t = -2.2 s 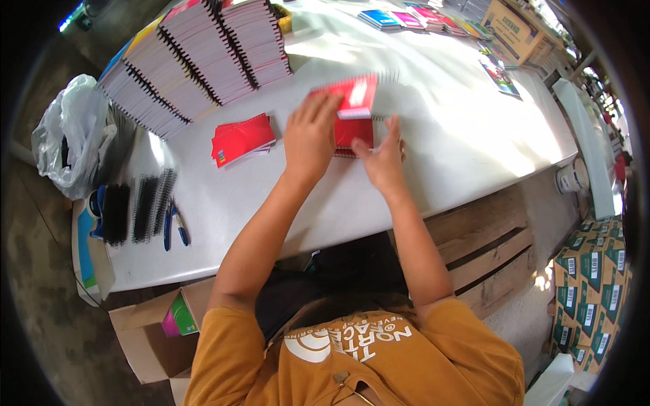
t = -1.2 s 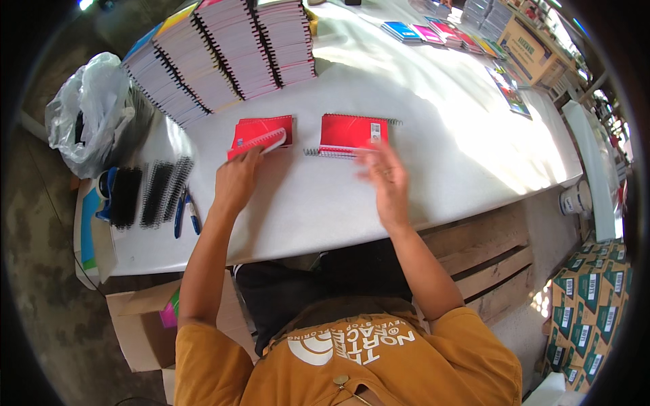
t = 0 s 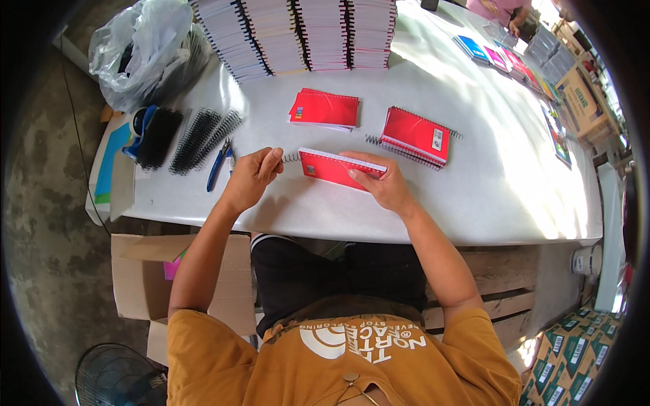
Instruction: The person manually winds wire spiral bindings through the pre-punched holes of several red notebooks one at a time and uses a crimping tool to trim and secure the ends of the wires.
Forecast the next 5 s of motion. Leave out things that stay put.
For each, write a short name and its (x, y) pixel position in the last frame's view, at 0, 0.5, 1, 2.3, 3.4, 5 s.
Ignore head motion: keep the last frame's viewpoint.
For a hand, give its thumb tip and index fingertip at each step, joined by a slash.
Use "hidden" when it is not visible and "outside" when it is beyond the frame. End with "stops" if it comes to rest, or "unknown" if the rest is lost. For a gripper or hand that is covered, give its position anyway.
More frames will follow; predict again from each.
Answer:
red notebook: (340, 170) (340, 173) (338, 179) (324, 217) (320, 221) (319, 204)
black wire spiral coil: (283, 159) (281, 153) (273, 165) (261, 179) (261, 200) (296, 199)
left hand: (282, 151)/(276, 173) (281, 152)/(274, 154) (288, 163)/(285, 159) (330, 250)/(293, 193) (343, 258)/(306, 193) (338, 206)/(341, 187)
right hand: (351, 174)/(342, 156) (349, 178)/(339, 159) (347, 183)/(335, 167) (330, 221)/(317, 201) (310, 231)/(313, 180) (321, 212)/(310, 200)

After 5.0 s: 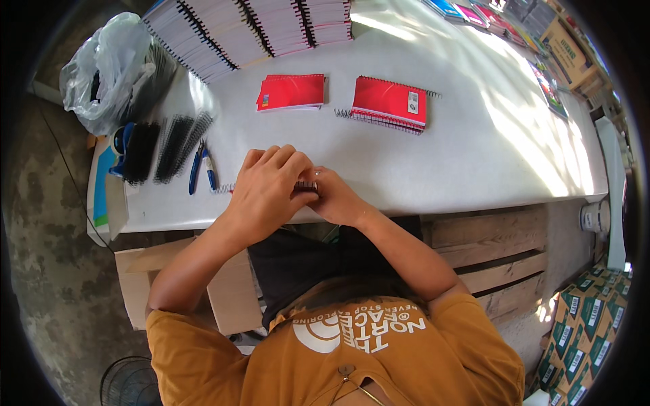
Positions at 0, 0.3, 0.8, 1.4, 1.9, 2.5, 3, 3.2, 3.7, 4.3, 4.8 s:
red notebook: (289, 189) (292, 186) (390, 94) stops
red notebook: (291, 92) (291, 92) (291, 92) (314, 176) (310, 158) (308, 155) (307, 158) (305, 161) (300, 171) (309, 196) (297, 195)
black wire spiral coil: (266, 188) (264, 187) (396, 113) (389, 110) stops
black wire spiral coil: hidden hidden hidden hidden (186, 129) (253, 157) (252, 151) (242, 154) (244, 162) (255, 180) (279, 187)
left hand: (311, 188)/(310, 168) (309, 190)/(309, 174) (364, 114)/(368, 97) (315, 186)/(320, 163) (186, 124)/(180, 124) (253, 151)/(252, 166) (254, 145)/(249, 160) (256, 150)/(247, 151) (312, 232)/(282, 177) (327, 256)/(296, 197) (322, 221)/(254, 163)
right hand: (299, 197)/(286, 186) (296, 196)/(287, 186) (419, 123)/(411, 105) (329, 143)/(319, 136) (318, 160)/(308, 147) (318, 158)/(305, 143) (317, 159)/(304, 144) (316, 162)/(303, 147) (315, 178)/(302, 160) (318, 200)/(298, 181) (303, 201)/(291, 181)

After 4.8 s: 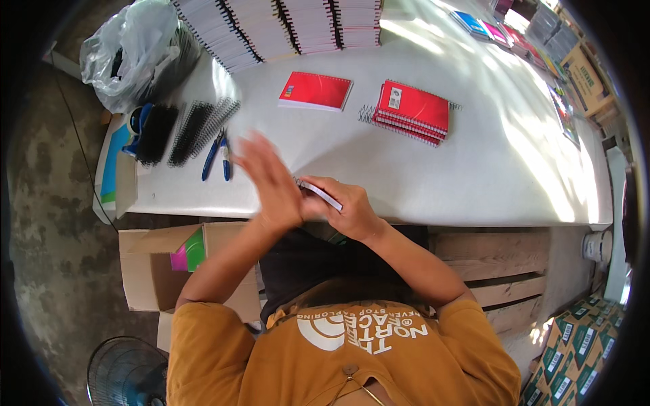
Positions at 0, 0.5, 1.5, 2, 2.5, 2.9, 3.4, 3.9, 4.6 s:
red notebook: (313, 193) (270, 224) (300, 174) (299, 171) (345, 130) (417, 104) (412, 114) (412, 109) (412, 104)
black wire spiral coil: (296, 183) (296, 176) (297, 164) (293, 165) (352, 100) (426, 89) (422, 96) (421, 93) (420, 89)
left hand: (334, 221)/(275, 157) (300, 86)/(276, 50) (341, 250)/(331, 202) (330, 184)/(336, 170) (340, 129)/(319, 108) (419, 130)/(408, 90) (395, 139)/(374, 100) (390, 134)/(372, 92) (309, 110)/(309, 87)
right hand: (318, 199)/(309, 179) (272, 231)/(261, 221) (320, 185)/(316, 145) (314, 181)/(317, 151) (363, 134)/(383, 110) (448, 114)/(461, 112) (421, 145)/(450, 117) (418, 143)/(446, 118) (407, 154)/(412, 137)

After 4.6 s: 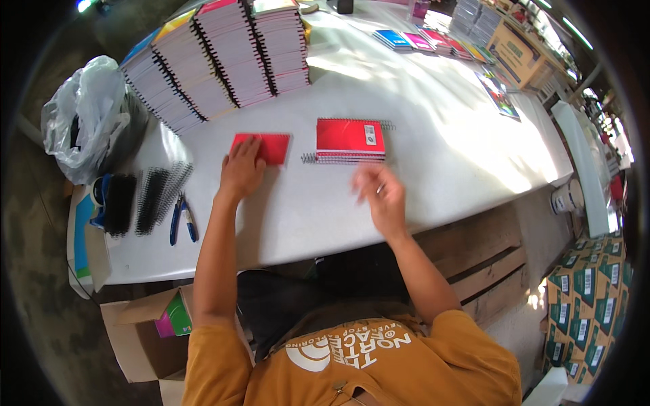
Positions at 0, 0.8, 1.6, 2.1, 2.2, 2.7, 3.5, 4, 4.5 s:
red notebook: (260, 149) (272, 206) (281, 202) (279, 201) (279, 201) (281, 202) (281, 208) (279, 210) (278, 213)
black wire spiral coil: hidden hidden (168, 182) (234, 202) (235, 201) (228, 216) (220, 216) (223, 210) (235, 210)
left hand: (258, 162)/(255, 139) (242, 212)/(240, 194) (176, 180)/(168, 171) (232, 199)/(233, 214) (232, 197)/(232, 216) (230, 190)/(233, 221) (238, 203)/(241, 197) (238, 214)/(237, 195) (241, 224)/(237, 206)
right hand: (354, 184)/(357, 167) (285, 217)/(280, 203) (292, 202)/(280, 189) (290, 198)/(280, 186) (291, 199)/(280, 186) (293, 202)/(281, 191) (293, 208)/(280, 199) (291, 211)/(279, 200) (290, 213)/(276, 202)

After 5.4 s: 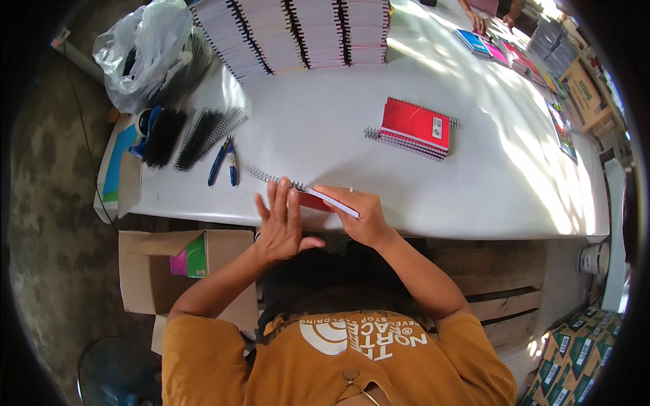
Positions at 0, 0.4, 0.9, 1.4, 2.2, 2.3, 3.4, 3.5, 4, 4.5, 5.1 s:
red notebook: (325, 201) (305, 203) (348, 174) (340, 177) (326, 202) (328, 201) (333, 199) (316, 191) (320, 193) (335, 191) (427, 118)
black wire spiral coil: (275, 180) (285, 168) (299, 152) (290, 158) (300, 187) (269, 172) (284, 174) (303, 183) (301, 182) (307, 179) (417, 133)
left hand: (319, 239)/(280, 182) (296, 137)/(284, 116) (309, 153)/(306, 146) (295, 159)/(296, 159) (330, 212)/(289, 152) (329, 237)/(299, 175) (355, 231)/(323, 160) (344, 274)/(341, 220) (338, 204)/(347, 188) (343, 191)/(343, 168) (397, 135)/(389, 120)
right hand: (335, 202)/(317, 184) (315, 212)/(296, 202) (354, 172)/(348, 156) (351, 176)/(345, 160) (339, 206)/(323, 188) (335, 209)/(316, 191) (330, 213)/(317, 188) (331, 212)/(319, 185) (330, 201)/(319, 192) (334, 194)/(330, 177) (436, 142)/(454, 123)

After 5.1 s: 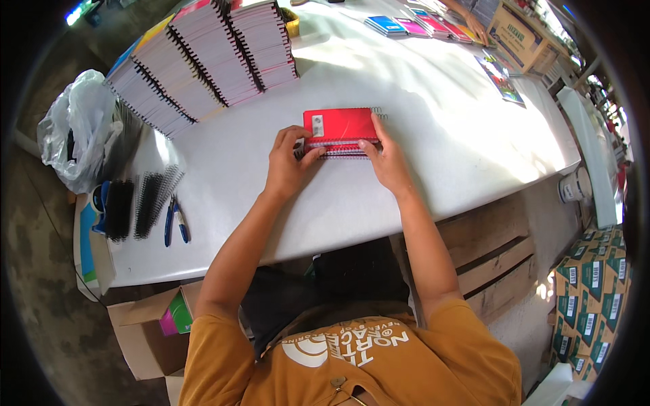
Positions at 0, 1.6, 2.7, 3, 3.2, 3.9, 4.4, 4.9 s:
red notebook: (340, 125) (326, 152) (322, 167) stops
blue-handled cutting pliers: (175, 219) (181, 215) (239, 210) (285, 223) (287, 221) (285, 214) (273, 218) (288, 216)
left hand: (320, 150)/(309, 138) (186, 213)/(176, 210) (255, 216)/(246, 206) (287, 211)/(313, 205) (287, 207)/(314, 205) (282, 192)/(314, 199) (264, 205)/(295, 210) (277, 199)/(317, 203)
right hand: (362, 142)/(376, 117) (285, 187)/(274, 169) (284, 186)/(279, 177) (281, 187)/(279, 179) (280, 187)/(279, 180) (276, 183)/(274, 180) (269, 185)/(267, 182) (269, 183)/(267, 180)

